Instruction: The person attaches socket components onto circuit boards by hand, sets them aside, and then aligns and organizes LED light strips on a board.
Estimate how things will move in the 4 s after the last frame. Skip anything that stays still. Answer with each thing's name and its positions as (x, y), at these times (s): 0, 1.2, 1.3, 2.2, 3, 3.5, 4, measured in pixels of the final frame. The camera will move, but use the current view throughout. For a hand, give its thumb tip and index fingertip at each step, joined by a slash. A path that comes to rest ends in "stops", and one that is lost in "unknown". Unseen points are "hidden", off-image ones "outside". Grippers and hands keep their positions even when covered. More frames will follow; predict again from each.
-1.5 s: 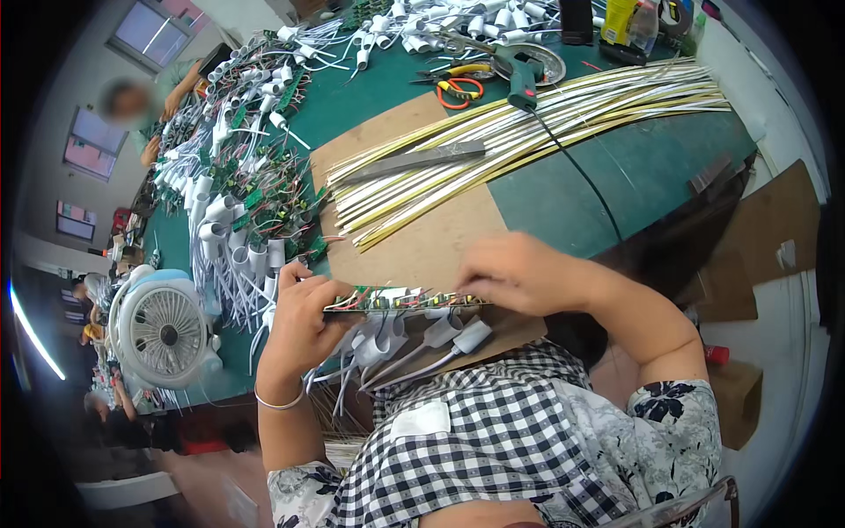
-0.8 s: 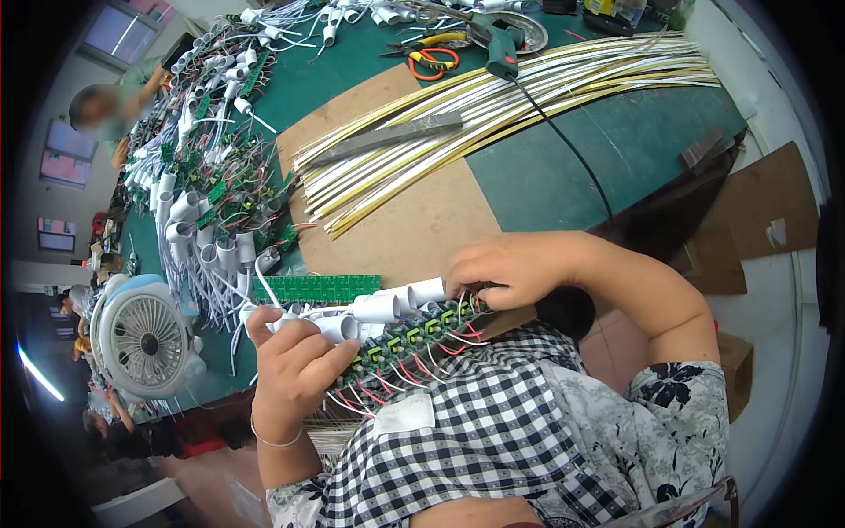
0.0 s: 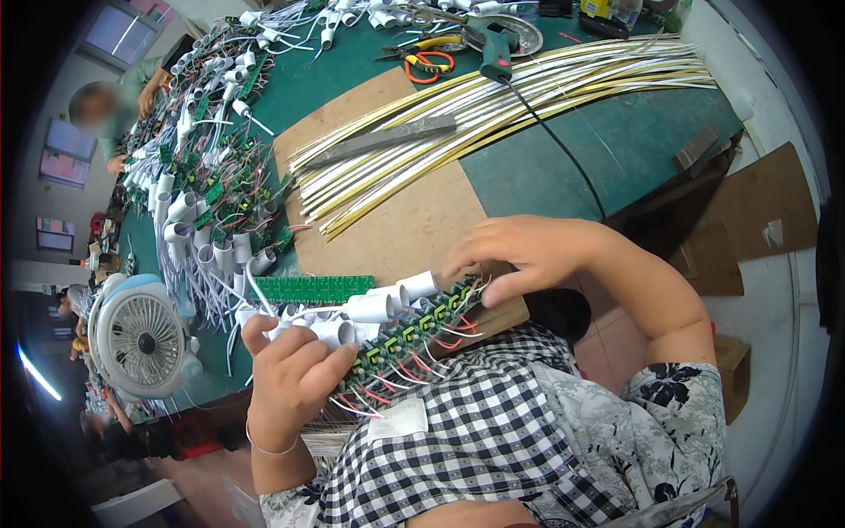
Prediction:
green circuit board strip with white sockets: (409, 335) (382, 258) (384, 256) (384, 258) (384, 250) (376, 199) (292, 185)
left hand: (340, 357)/(349, 350) (323, 268)/(315, 248) (322, 270)/(315, 251) (326, 274)/(318, 268) (349, 258)/(343, 241) (361, 190)/(361, 178) (260, 189)/(277, 156)
right hand: (484, 308)/(454, 275) (455, 247)/(458, 242) (470, 221)/(472, 228) (523, 203)/(516, 188) (448, 232)/(468, 162) (416, 276)/(419, 223) (333, 160)/(328, 152)

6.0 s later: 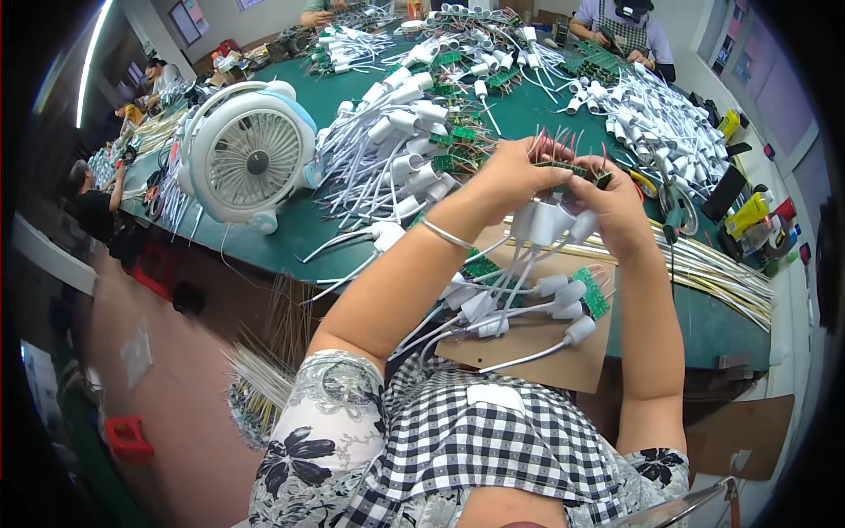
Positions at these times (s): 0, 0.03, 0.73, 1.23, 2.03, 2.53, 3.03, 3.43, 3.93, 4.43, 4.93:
green circuit board strip with white sockets: (562, 182) (563, 182) (540, 186) (560, 194) (231, 271) (363, 178) (397, 177) (420, 178) (386, 76) hidden hidden
left hand: (569, 174)/(568, 161) (569, 174)/(568, 161) (545, 173)/(548, 169) (561, 171)/(565, 174) (190, 264)/(216, 236) (344, 138)/(377, 154) (400, 161)/(419, 143) (404, 151)/(426, 146) (414, 33)/outside (431, 86)/(429, 65) (585, 280)/(570, 272)
right hand: (570, 180)/(568, 167) (570, 179)/(569, 167) (549, 181)/(563, 171) (556, 187)/(560, 173) (395, 38)/(414, 38) (380, 143)/(377, 111) (399, 178)/(388, 170) (405, 189)/(398, 182) (393, 40)/(404, 40) (584, 263)/(585, 251) (599, 308)/(612, 306)

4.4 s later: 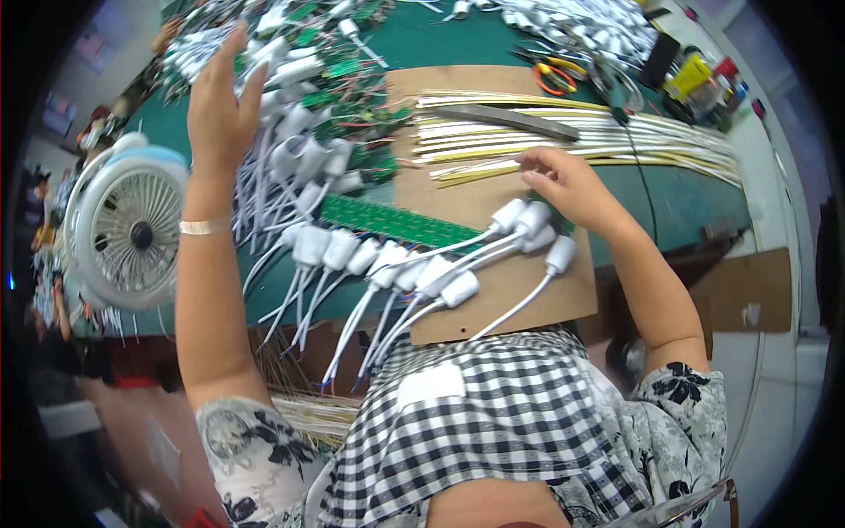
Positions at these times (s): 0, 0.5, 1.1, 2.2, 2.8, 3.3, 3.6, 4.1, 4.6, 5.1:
short circuit board section with white sockets: (541, 219) (545, 198) (524, 200) (492, 225) (521, 217) (493, 221) (336, 139) (234, 19) hidden hidden
left hand: (262, 59)/(253, 36) (532, 195)/(511, 189) (530, 215)/(531, 207) (501, 227)/(504, 203) (522, 199)/(498, 139) (475, 196)/(480, 144) (280, 136)/(293, 69) outside (278, 20)/(272, 10) (118, 87)/(169, 29)
right hand: (524, 178)/(520, 163) (558, 217)/(571, 209) (537, 201)/(532, 160) (497, 224)/(473, 194) (514, 211)/(500, 183) (470, 220)/(462, 192) (302, 149)/(293, 131) (200, 18)/(211, 13) (246, 39)/outside (326, 89)/(323, 60)

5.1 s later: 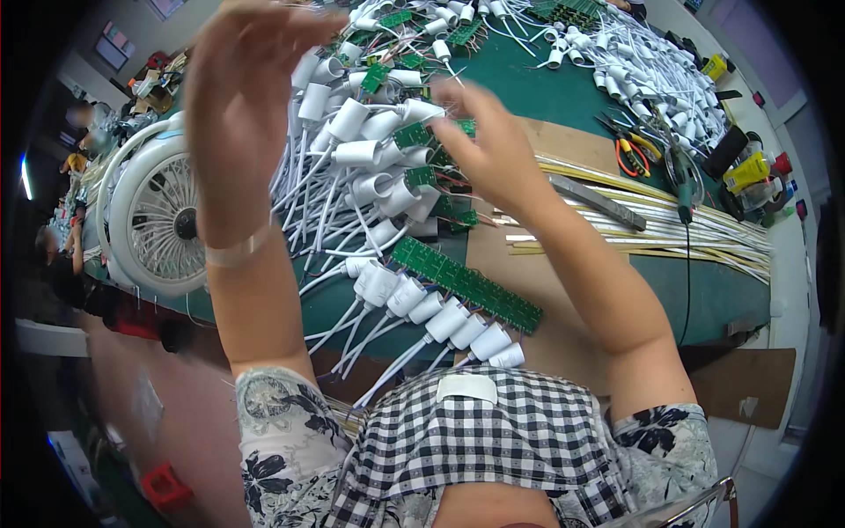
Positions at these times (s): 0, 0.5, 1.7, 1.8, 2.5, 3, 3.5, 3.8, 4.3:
green circuit board strip with white sockets: (465, 286) (460, 276) (539, 380) (544, 399) (525, 410) (504, 405) (536, 373) (507, 378) (546, 415)
right hand: (437, 126)/(437, 90) (499, 286)/(501, 262) (585, 401)/(592, 376) (590, 434)/(576, 383) (513, 440)/(502, 405) (520, 438)/(521, 409) (611, 435)/(619, 418) (514, 415)/(522, 396) (562, 404)/(527, 381)

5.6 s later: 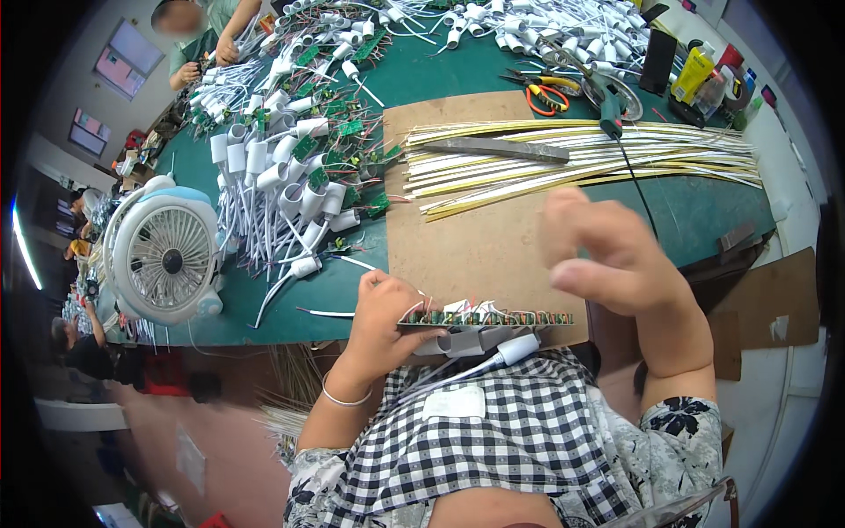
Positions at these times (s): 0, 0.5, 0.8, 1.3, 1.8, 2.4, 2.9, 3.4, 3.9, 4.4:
green circuit board strip with white sockets: (485, 321) (486, 315) (485, 318) (462, 345) (470, 325) (471, 324) (492, 318) (473, 313) (484, 313) (502, 325)
left hand: (441, 335)/(430, 309) (446, 326)/(431, 300) (441, 329)/(435, 290) (435, 348)/(439, 332) (452, 343)/(450, 307) (458, 342)/(447, 314) (454, 333)/(447, 309) (456, 334)/(444, 306) (463, 333)/(453, 304) (450, 332)/(455, 323)
right hand: (557, 306)/(541, 270) (497, 209)/(492, 214) (407, 301)/(396, 286) (505, 340)/(475, 326) (507, 332)/(498, 323) (506, 331)/(500, 315) (580, 283)/(558, 258) (500, 313)/(509, 309) (516, 327)/(512, 295) (547, 302)/(531, 274)

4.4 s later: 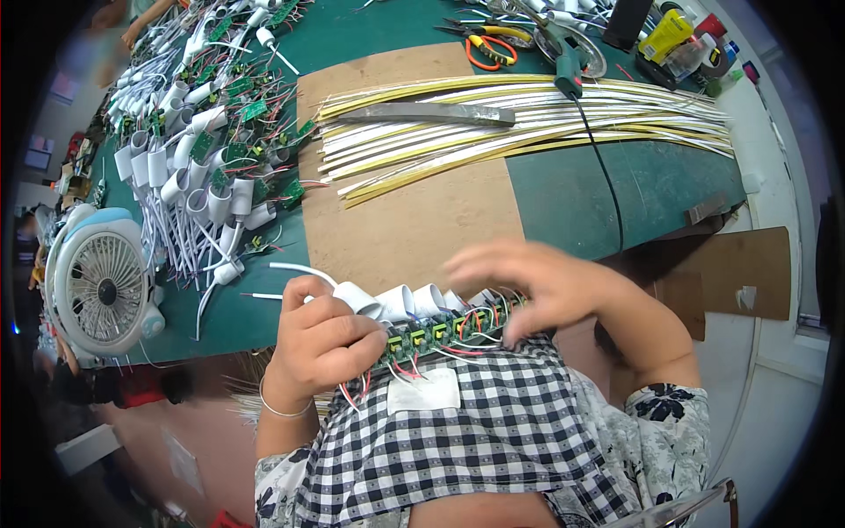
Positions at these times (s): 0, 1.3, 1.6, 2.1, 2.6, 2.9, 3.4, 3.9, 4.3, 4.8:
green circuit board strip with white sockets: (433, 334) (427, 333) (417, 296) (430, 280) (408, 273) (427, 298) (425, 279) (421, 279) (455, 328) (453, 311)
left hand: (378, 343)/(380, 338) (378, 347)/(383, 338) (380, 319)/(365, 291) (386, 295)/(370, 271) (369, 289)/(352, 267) (383, 321)/(367, 295) (375, 297)/(357, 275) (372, 293)/(358, 271) (378, 331)/(384, 326) (388, 332)/(379, 317)
right hand: (485, 303)/(465, 271) (491, 329)/(489, 314) (481, 305)/(466, 256) (507, 224)/(496, 214) (429, 233)/(435, 230) (502, 308)/(472, 277) (516, 258)/(514, 242) (480, 268)/(481, 259) (539, 266)/(496, 288) (533, 302)/(533, 296)

